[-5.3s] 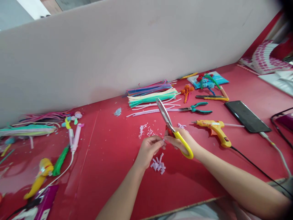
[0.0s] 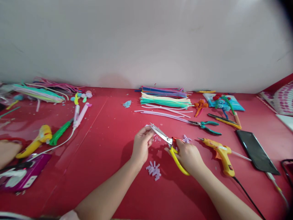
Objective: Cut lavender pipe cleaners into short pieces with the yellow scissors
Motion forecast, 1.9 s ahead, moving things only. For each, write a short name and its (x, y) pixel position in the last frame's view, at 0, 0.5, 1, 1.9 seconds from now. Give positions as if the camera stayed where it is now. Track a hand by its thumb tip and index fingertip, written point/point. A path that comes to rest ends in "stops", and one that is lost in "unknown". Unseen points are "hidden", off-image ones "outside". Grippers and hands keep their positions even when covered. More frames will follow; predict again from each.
yellow-handled scissors: (171, 147) (171, 147) (174, 143) (175, 143)
short lavender pipe cleaner piece: (152, 127) (152, 127) (157, 129) (164, 136)
left hand: (154, 132)/(154, 131) (153, 132)/(154, 131) (156, 132)/(156, 132) (165, 139)/(164, 139)

